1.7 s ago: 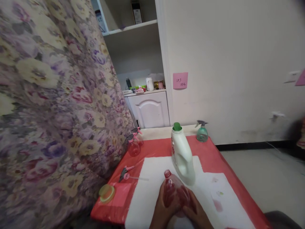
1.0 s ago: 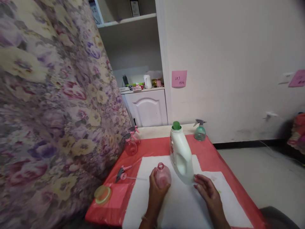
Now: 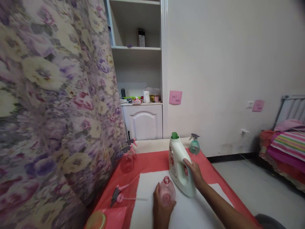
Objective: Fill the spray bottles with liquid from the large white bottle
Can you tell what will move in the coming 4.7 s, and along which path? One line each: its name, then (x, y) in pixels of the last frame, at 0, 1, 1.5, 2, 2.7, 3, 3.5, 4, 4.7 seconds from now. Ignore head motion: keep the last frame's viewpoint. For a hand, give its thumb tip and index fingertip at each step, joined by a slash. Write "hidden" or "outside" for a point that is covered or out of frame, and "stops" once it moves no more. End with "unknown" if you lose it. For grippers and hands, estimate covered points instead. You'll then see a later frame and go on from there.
large white detergent bottle: (181, 166) (215, 199) (219, 198) (216, 195) (215, 188) (213, 183) (213, 180) stops
left hand: (170, 201)/(159, 186) (170, 196)/(160, 183) (169, 180)/(168, 174) (170, 182)/(170, 176) stops
right hand: (185, 159)/(188, 172) (204, 181)/(214, 187) (202, 183)/(209, 183) (198, 182)/(207, 180) (198, 180)/(206, 176) (198, 179)/(207, 173) (197, 177)/(208, 171) stops

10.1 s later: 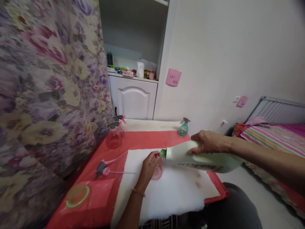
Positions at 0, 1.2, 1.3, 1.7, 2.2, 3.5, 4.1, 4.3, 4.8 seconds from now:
large white detergent bottle: (201, 156) (201, 155) (201, 155) (201, 156) (201, 155) (202, 155) (202, 159) (201, 162) (178, 142)
left hand: (160, 158)/(161, 155) (160, 157)/(161, 154) (160, 157)/(161, 154) (160, 157)/(161, 155) (160, 157)/(161, 154) (160, 157)/(161, 154) (159, 157)/(160, 153) (159, 157)/(160, 153) (154, 165)/(149, 156)
right hand: (190, 153)/(198, 149) (190, 153)/(199, 149) (189, 153)/(199, 149) (189, 153)/(198, 149) (190, 152)/(198, 149) (190, 152)/(199, 148) (191, 154)/(202, 149) (193, 155)/(200, 153) (185, 136)/(189, 142)

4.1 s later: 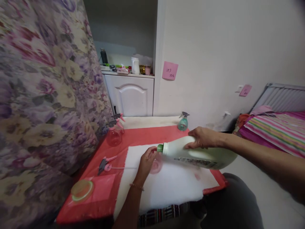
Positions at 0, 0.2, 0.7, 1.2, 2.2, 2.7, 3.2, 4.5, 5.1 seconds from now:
clear pink spray bottle body: (156, 163) (156, 164) (155, 163) (155, 163) (155, 163) (173, 178) (170, 178) stops
large white detergent bottle: (197, 153) (197, 156) (175, 137) (164, 136) stops
pink and grey spray head with tube: (104, 165) (104, 165) (104, 165) (104, 165) (104, 165) (104, 165) hidden (113, 148) (158, 149)
left hand: (157, 153)/(157, 149) (156, 152)/(157, 148) (152, 160)/(147, 152) (154, 175)/(152, 169) (150, 195)/(140, 180) (140, 192)/(139, 182) unknown
right hand: (186, 148)/(197, 143) (188, 149)/(196, 147) (181, 131)/(185, 136) (167, 138)/(168, 140) (155, 173)/(156, 152) (174, 186)/(174, 165) (170, 187)/(172, 165) (172, 189)/(173, 163) (170, 190)/(174, 163)

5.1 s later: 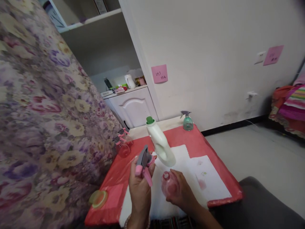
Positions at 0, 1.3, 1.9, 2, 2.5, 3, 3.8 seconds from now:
pink and grey spray head with tube: (145, 162) (162, 177) (164, 175) (164, 175) (164, 175) (162, 178) (160, 176)
left hand: (154, 163)/(148, 156) (167, 178)/(165, 171) (169, 178)/(168, 170) (169, 177)/(168, 170) (168, 178)/(169, 171) (168, 178)/(168, 168) (166, 174)/(166, 166)

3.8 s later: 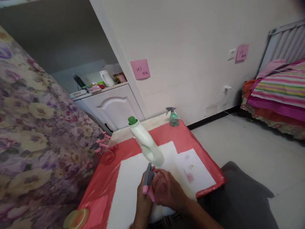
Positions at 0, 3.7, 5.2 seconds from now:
clear pink spray bottle body: (160, 185) (155, 200) (159, 195)
pink and grey spray head with tube: (149, 180) (127, 183) (130, 179)
left hand: (153, 178)/(153, 168) (138, 178)/(139, 172) (141, 177)/(143, 174)
right hand: (157, 199)/(159, 170) (162, 191)/(154, 188) (164, 206)/(164, 181)

